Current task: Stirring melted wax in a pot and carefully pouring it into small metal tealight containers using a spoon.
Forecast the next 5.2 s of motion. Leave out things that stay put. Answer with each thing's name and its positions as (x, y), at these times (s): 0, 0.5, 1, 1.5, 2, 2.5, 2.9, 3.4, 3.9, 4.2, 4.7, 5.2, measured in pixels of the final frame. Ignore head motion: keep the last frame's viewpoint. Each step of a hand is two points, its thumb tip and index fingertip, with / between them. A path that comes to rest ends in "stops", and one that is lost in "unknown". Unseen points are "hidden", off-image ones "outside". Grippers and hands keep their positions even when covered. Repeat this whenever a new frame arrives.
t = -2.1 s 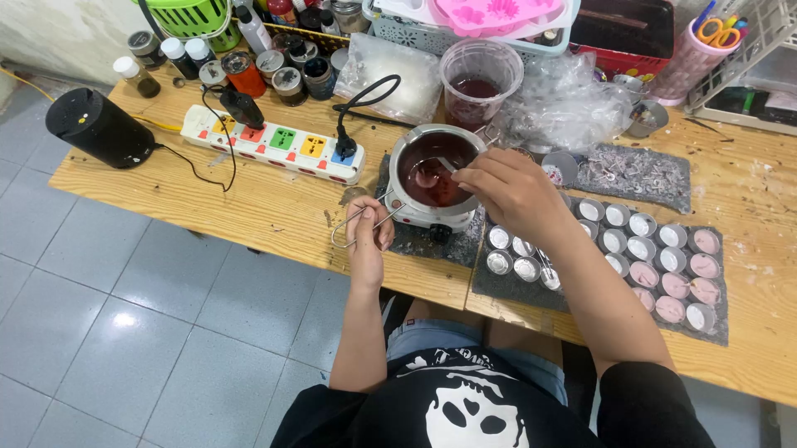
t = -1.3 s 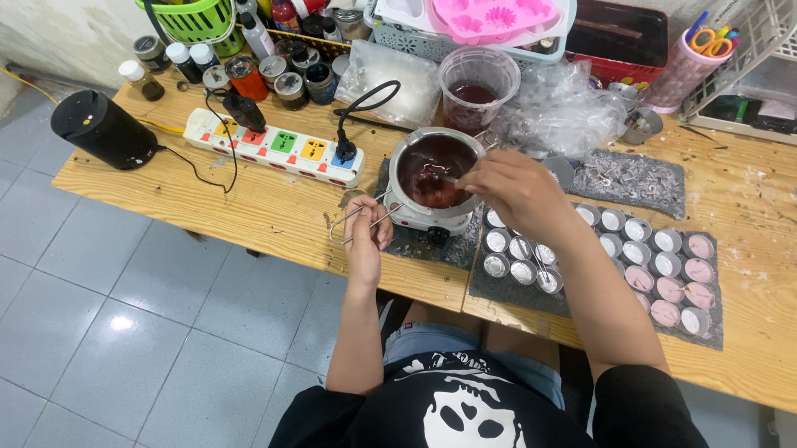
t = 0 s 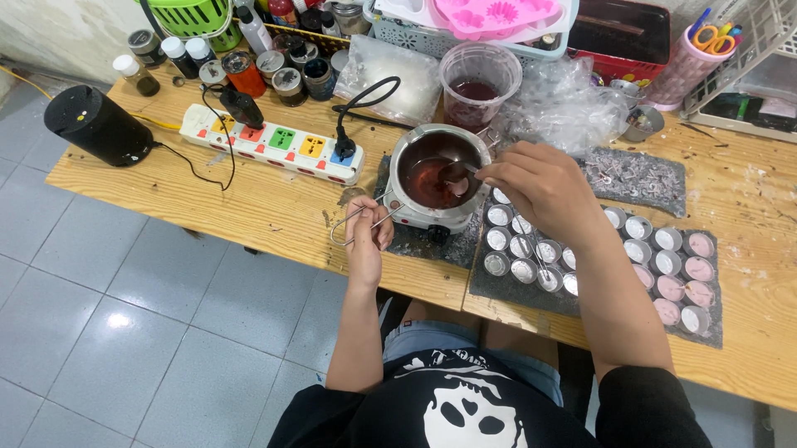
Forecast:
metal spoon: (462, 169) (466, 158) (460, 166) (456, 159) (463, 178) (462, 182) (455, 175) (470, 179) (464, 171) (449, 190) (450, 163) (450, 163)
right hand: (491, 185)/(484, 175) (494, 168)/(492, 164) (479, 174)/(480, 170) (480, 167)/(482, 165) (500, 140)/(486, 155) (492, 174)/(492, 174) (487, 172)/(484, 169) (503, 149)/(495, 159) (486, 155)/(481, 150) (482, 180)/(474, 180) (486, 170)/(481, 164) (479, 180)/(470, 171)

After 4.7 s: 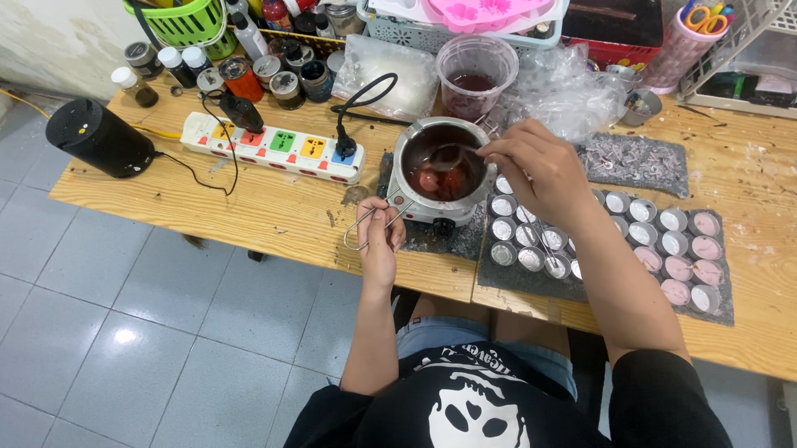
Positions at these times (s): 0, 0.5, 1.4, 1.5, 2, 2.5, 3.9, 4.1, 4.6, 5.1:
metal spoon: (456, 152) (456, 152) (464, 169) (464, 159) (461, 156) (464, 149) (447, 155) (445, 159) (443, 160) (447, 154)
right hand: (492, 157)/(486, 151) (485, 167)/(477, 158) (494, 188)/(487, 180) (498, 186)/(493, 174) (492, 175)/(488, 170) (490, 170)/(486, 163) (476, 174)/(464, 164) (476, 178)/(461, 168) (473, 182)/(458, 169) (481, 163)/(466, 155)

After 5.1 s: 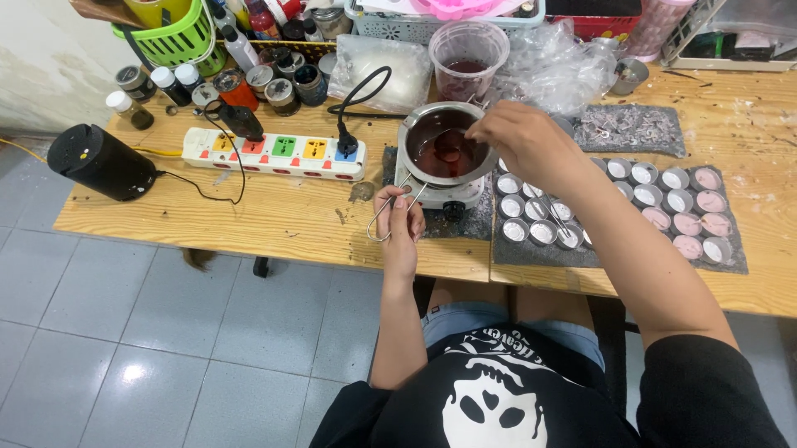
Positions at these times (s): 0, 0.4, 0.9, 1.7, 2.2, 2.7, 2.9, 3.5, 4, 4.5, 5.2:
metal spoon: (456, 136) (466, 119) (461, 132) (464, 138) (456, 135) (463, 140) (467, 130) (473, 131) (477, 148) (474, 135) (463, 145)
right hand: (490, 142)/(474, 135) (496, 128)/(496, 120) (490, 148)/(482, 139) (490, 153)/(483, 144) (480, 144)/(478, 138) (497, 135)/(490, 133) (494, 138)/(489, 129) (494, 148)/(494, 140) (506, 145)/(503, 143) (499, 139)/(499, 135) (487, 151)/(480, 143)

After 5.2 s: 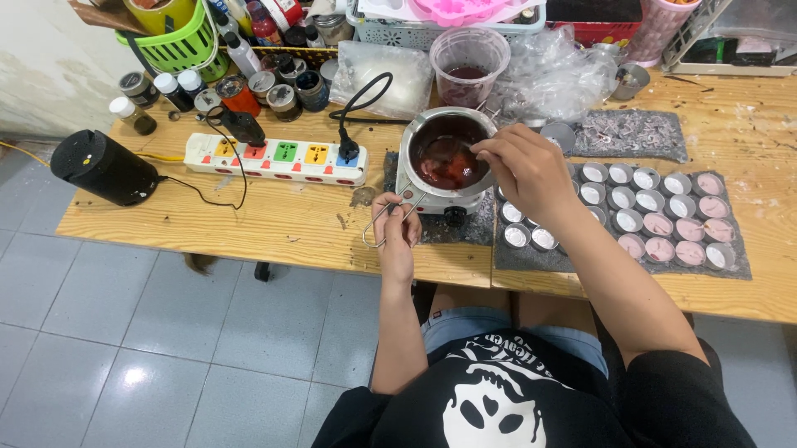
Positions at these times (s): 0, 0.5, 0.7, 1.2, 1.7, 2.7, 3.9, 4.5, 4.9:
metal spoon: (462, 149) (478, 134) (467, 144) (477, 135) (477, 146) (466, 170) (463, 172) (481, 170) (481, 170)
metal tweezers: (557, 226) (557, 226) (557, 226) (557, 226) (557, 226) (557, 226) (557, 226) (557, 226) (567, 201)
right hand: (486, 155)/(479, 147) (500, 145)/(500, 140) (493, 152)/(493, 148) (505, 146)/(503, 142) (504, 139)/(505, 142) (480, 161)/(484, 159) (480, 165)/(488, 161) (564, 184)/(579, 180) (547, 210)/(563, 208)

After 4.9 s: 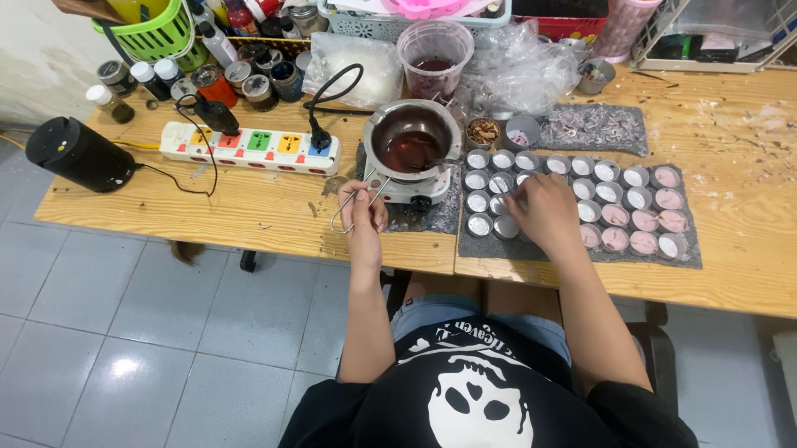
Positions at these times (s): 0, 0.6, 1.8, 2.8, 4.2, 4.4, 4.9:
metal tweezers: (502, 189) (473, 107) (475, 98) (649, 132) (743, 181) (728, 165) (483, 127)
pink wax tealight in metal cup: (666, 177) (666, 177) (666, 177) (666, 177) (686, 167) (656, 138) (435, 141)
right hand: (508, 201)/(523, 199) (490, 123)/(495, 108) (495, 108)/(493, 104) (648, 126)/(653, 128) (750, 171)/(760, 168) (734, 156)/(748, 153) (474, 125)/(478, 113)

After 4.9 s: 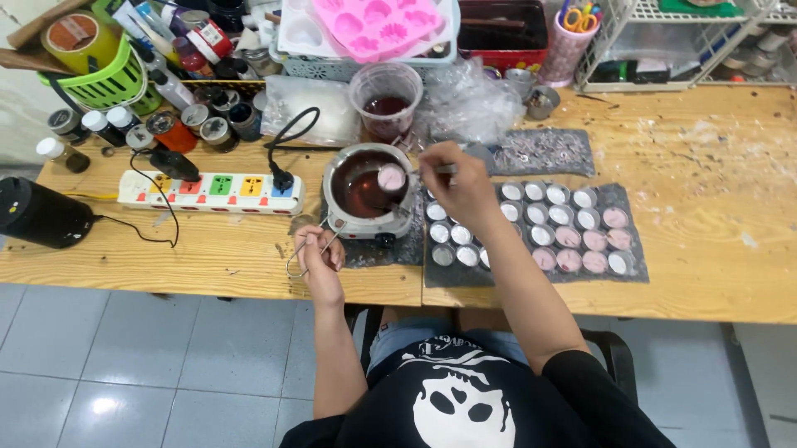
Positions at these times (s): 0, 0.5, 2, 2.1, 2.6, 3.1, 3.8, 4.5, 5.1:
metal spoon: (401, 208) (401, 208) (401, 193) (400, 192) (400, 179) (405, 190) (394, 161) (386, 166) (383, 179)
metal tweezers: (431, 169) (463, 192) hidden hidden hidden hidden hidden hidden hidden
pink wax tealight in metal cup: (391, 178) (377, 182) (377, 182) (377, 182) (363, 178) (363, 183) (366, 183) (375, 180) (371, 189)
right hand: (423, 166)/(425, 156) (450, 194)/(458, 185) (406, 170)/(407, 165) (408, 163)/(413, 161) (427, 157)/(415, 161) (427, 168)/(417, 173) (423, 164)/(415, 160) (410, 179)/(404, 170) (400, 181)/(394, 175)

